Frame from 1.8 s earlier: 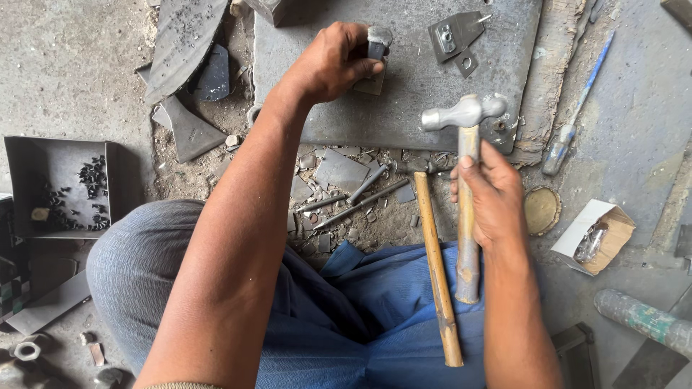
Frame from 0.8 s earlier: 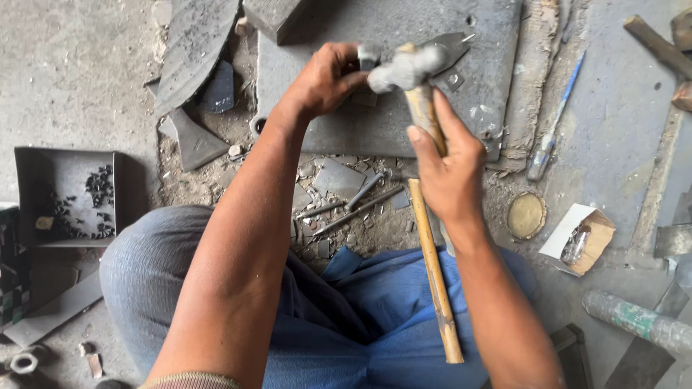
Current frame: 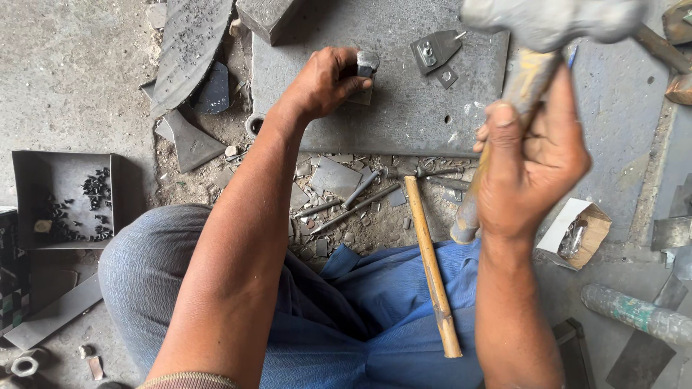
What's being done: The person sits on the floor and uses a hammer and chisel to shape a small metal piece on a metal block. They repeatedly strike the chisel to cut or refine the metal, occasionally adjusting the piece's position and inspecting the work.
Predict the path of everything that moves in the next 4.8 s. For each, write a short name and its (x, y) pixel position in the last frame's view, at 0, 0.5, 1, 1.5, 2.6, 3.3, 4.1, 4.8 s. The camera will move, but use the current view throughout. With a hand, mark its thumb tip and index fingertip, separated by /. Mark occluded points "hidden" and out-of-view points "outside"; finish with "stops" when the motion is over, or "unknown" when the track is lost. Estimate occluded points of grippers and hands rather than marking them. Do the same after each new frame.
ball-peen hammer: (519, 108) (429, 113) (532, 100) (448, 115) (480, 81) (445, 170) (436, 167) (436, 167)
short steel chisel: (365, 68) (359, 56) (365, 65) (362, 55) (364, 56) (356, 33) hidden hidden
left hand: (370, 84)/(363, 78) (363, 75)/(362, 67) (368, 80)/(359, 73) (366, 75)/(353, 65) (368, 76)/(361, 65) (366, 45)/(366, 33) unknown
right hand: (501, 102)/(551, 62) (412, 104)/(433, 61) (536, 64)/(597, 19) (431, 103)/(457, 62) (457, 70)/(489, 19) (430, 136)/(430, 111) (351, 111)/(365, 72) (354, 108)/(368, 69)

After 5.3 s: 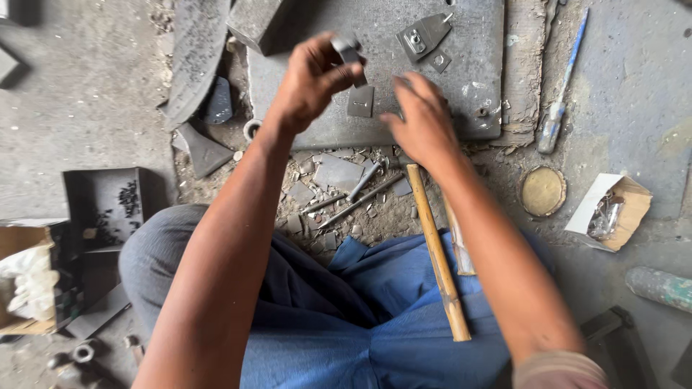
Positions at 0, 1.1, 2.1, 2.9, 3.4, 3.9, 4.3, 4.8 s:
ball-peen hammer: (451, 221) (544, 130) (461, 210) hidden hidden (452, 197) (463, 181) (419, 133)
short steel chisel: (351, 61) (375, 80) hidden hidden (323, 29) (355, 75) (356, 79) (355, 88)
small square slotted metal plate: (360, 102) (360, 102) (360, 102) (382, 71) (343, 105) stops
thick steel ring: (254, 131) (254, 131) (254, 131) (335, 105) (378, 92) hidden hidden hidden
left hand: (360, 64)/(358, 51) (379, 93)/(374, 90) (310, 87)/(272, 58) (331, 77)/(315, 72) (335, 37)/(330, 10) (358, 91)/(346, 89) (358, 94)/(340, 91) (357, 99)/(361, 90)
right hand: (386, 117)/(400, 80) (530, 124)/(553, 80) (408, 119)/(425, 84) (389, 84)/(391, 72) (366, 98)/(374, 85) (437, 166)/(436, 161) (445, 159)/(447, 140) (398, 130)/(416, 80)

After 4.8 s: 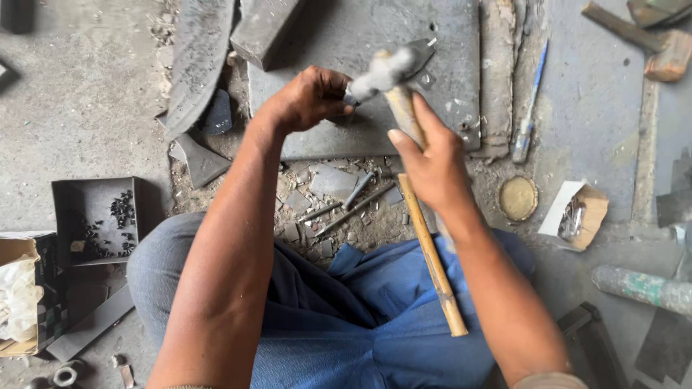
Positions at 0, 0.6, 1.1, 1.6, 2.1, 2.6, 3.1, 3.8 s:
ball-peen hammer: (415, 135) (433, 199) (426, 202) (392, 157) (378, 195) (386, 134) (378, 132) (413, 185)
short steel chisel: (351, 97) (318, 177) (313, 180) stops
small square slotted metal plate: (339, 115) (339, 115) (342, 109) (334, 104) (327, 75) (335, 89) (335, 86) (365, 113)
left hand: (353, 107)/(357, 99) (335, 177)/(329, 168) (328, 106)/(323, 111) (318, 98)/(314, 105) (311, 75)/(312, 64) (323, 88)/(322, 83) (325, 84)/(320, 81) (363, 95)/(362, 80)
right hand: (395, 134)/(409, 88) (425, 167)/(424, 164) (416, 169)/(414, 162) (382, 123)/(381, 120) (353, 177)/(351, 153) (369, 131)/(389, 91) (364, 133)/(382, 96) (392, 133)/(415, 101)

